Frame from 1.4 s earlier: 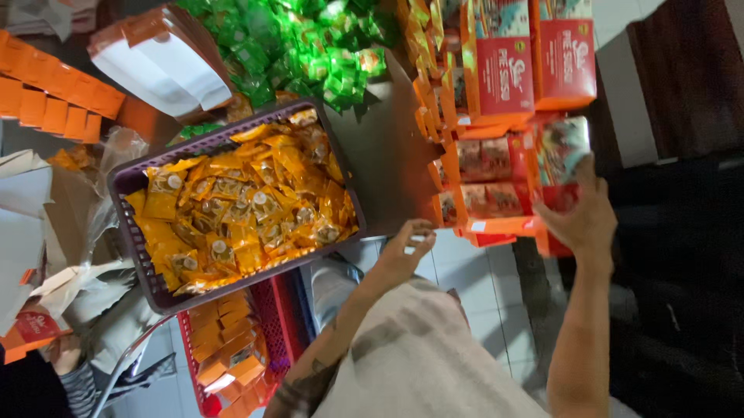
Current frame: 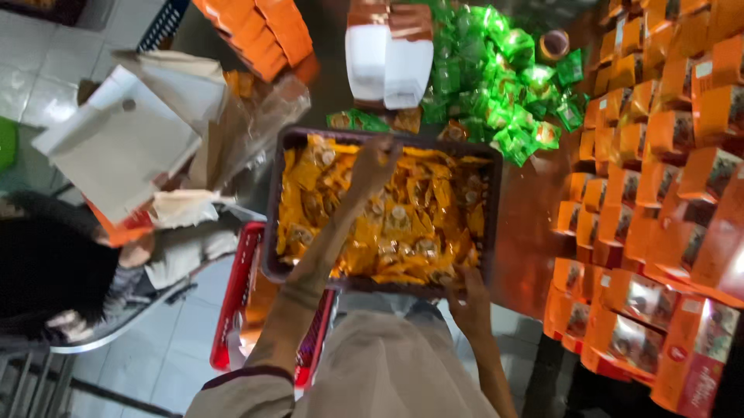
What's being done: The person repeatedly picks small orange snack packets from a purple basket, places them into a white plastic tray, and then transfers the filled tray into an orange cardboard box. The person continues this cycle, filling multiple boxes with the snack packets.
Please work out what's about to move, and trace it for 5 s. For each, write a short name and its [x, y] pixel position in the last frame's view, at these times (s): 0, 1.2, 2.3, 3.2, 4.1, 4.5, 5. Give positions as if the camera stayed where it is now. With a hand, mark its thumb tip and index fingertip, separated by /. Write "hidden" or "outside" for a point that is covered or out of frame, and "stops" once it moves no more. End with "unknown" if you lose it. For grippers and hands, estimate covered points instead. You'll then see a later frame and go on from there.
orange Pie Susu box with white interior: [389, 64] [357, 195] stops
stack of orange snack packets: hidden hidden hidden [425, 255] [404, 216] [439, 215] [466, 227]
stack of orange snack packets: hidden hidden hidden [469, 228] [471, 242] [468, 233] [503, 248]
left hand: [410, 154]/[395, 149] [332, 224]/[307, 220] [412, 277]/[390, 261] [411, 227]/[432, 226] [412, 228]/[399, 208] [436, 225]/[422, 214] [451, 213]/[445, 199]
right hand: [447, 288]/[455, 270] [447, 239]/[461, 223] [445, 209]/[460, 190] [450, 249]/[461, 234] [453, 252]/[468, 238] [455, 247]/[469, 236] [507, 251]/[508, 241]

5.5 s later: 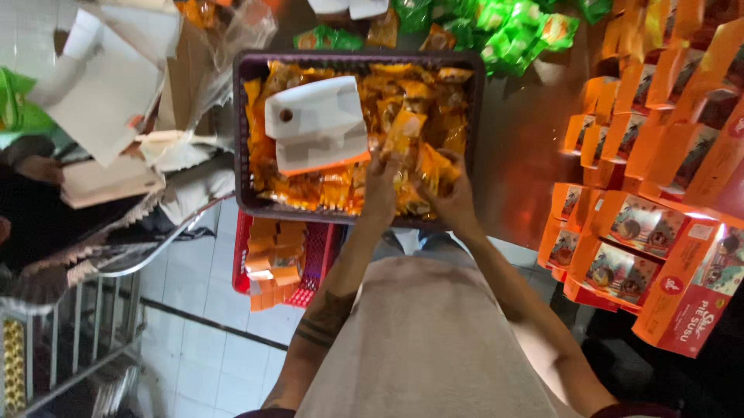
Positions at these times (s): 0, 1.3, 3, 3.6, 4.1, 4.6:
stack of orange snack packets: [401, 137] [262, 184] [291, 152] [281, 159] [282, 157] [293, 157]
stack of orange snack packets: [435, 170] [298, 168] [364, 178] [322, 159] stops
left hand: [401, 154]/[392, 144] [263, 181]/[266, 175] [356, 153]/[354, 149] [309, 181]/[288, 153] [298, 174]/[291, 148] [295, 179]/[306, 160]
right hand: [412, 193]/[437, 163] [271, 160]/[289, 146] [373, 182]/[381, 163] [297, 146]/[324, 148] [324, 167]/[329, 138] [311, 162]/[329, 143]

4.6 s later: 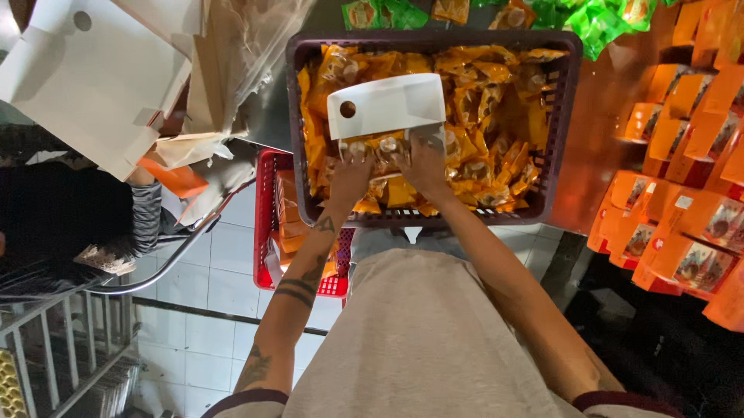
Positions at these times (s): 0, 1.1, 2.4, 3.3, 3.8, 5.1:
stack of orange snack packets: hidden hidden [466, 166] [424, 173] [416, 191] [419, 187]
left hand: [364, 181]/[375, 158] [507, 182]/[501, 161] [420, 151]/[443, 140] [422, 173]/[433, 169] [415, 175]/[428, 181] [409, 160]/[419, 166]
right hand: [391, 164]/[407, 140] [523, 167]/[507, 150] [510, 166]/[511, 178] [431, 166]/[438, 151] [431, 191]/[432, 187] [431, 212]/[447, 187]

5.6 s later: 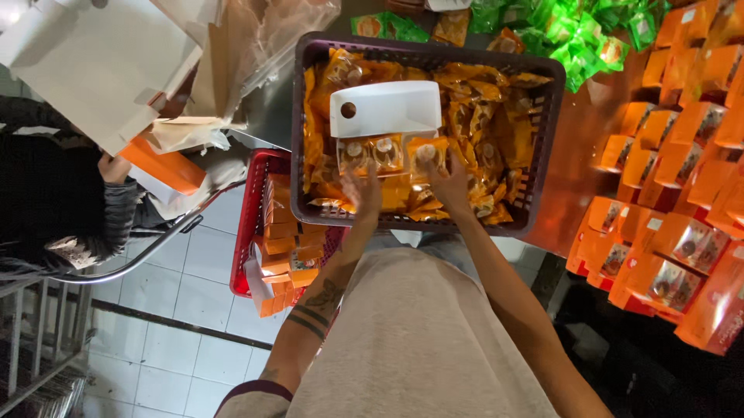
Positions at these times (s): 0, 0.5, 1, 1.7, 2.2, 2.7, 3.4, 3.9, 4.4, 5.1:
orange Pie Susu box with white interior: [387, 129] [387, 124] [388, 128] [396, 125] [445, 141] [495, 196] [435, 194] [430, 173] [454, 185] [493, 206]
stack of orange snack packets: [353, 156] [353, 156] [357, 156] [362, 150] [388, 167] [432, 209] [378, 188] [374, 139] [404, 147] hidden
stack of orange snack packets: [386, 153] [386, 153] [385, 151] [394, 147] [438, 178] [486, 237] [427, 228] [406, 193] [426, 199] hidden
stack of orange snack packets: [427, 158] [416, 141] [413, 144] [426, 138] [490, 189] [536, 265] [473, 269] [434, 247] [447, 254] hidden
left hand: [375, 155]/[358, 157] [356, 160]/[326, 159] [360, 161]/[335, 160] [340, 151]/[333, 142] [361, 204]/[382, 167] [460, 291]/[444, 233] [386, 276]/[395, 210] [361, 189]/[391, 157] [374, 192]/[418, 164] [444, 162]/[453, 134]
right hand: [417, 165]/[439, 149] [410, 166]/[428, 141] [395, 177]/[408, 143] [426, 150]/[449, 138] [496, 197]/[515, 175] [547, 252]/[544, 232] [497, 272]/[532, 211] [474, 271]/[483, 230] [498, 276]/[504, 242] [559, 327]/[592, 284]

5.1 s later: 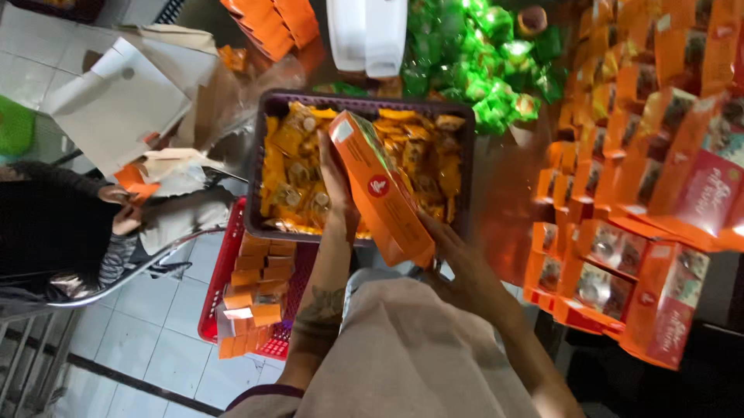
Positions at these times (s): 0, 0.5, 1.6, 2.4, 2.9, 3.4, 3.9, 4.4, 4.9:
orange Pie Susu box with white interior: [381, 189] [446, 190] [578, 257] [571, 231] [565, 230] [586, 228] [581, 233] [590, 242] [590, 240]
left hand: [329, 147]/[348, 137] [389, 194]/[372, 171] [549, 233]/[550, 259] [532, 210]/[544, 226] [530, 210]/[536, 225] [541, 210]/[553, 222] [556, 206]/[554, 228] [557, 212]/[563, 236] [555, 210]/[555, 231]
right hand: [425, 278]/[423, 215] [484, 260]/[487, 224] [594, 335]/[598, 290] [601, 292]/[619, 294] [614, 287]/[614, 286] [651, 285]/[645, 288] [625, 295]/[631, 281] [593, 304]/[664, 282] [597, 307]/[672, 286]

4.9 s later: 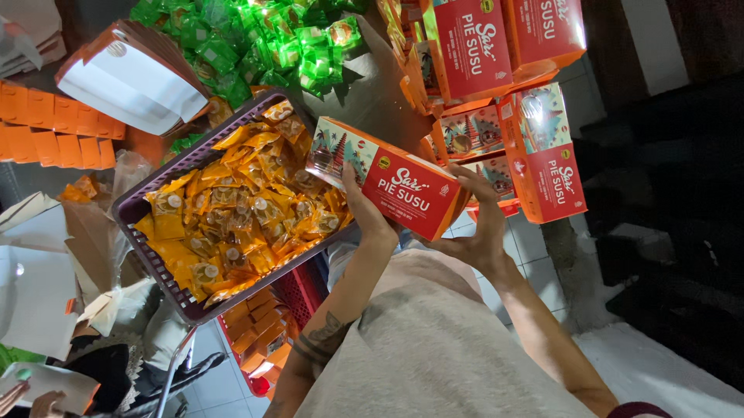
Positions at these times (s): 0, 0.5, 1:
orange Pie Susu box with white interior: [388, 178] [425, 179] [481, 165]
left hand: [344, 172]/[377, 177] [404, 161]/[393, 171] [491, 172]/[450, 145]
right hand: [422, 241]/[463, 183] [442, 242]/[494, 201] [457, 224]/[504, 201]

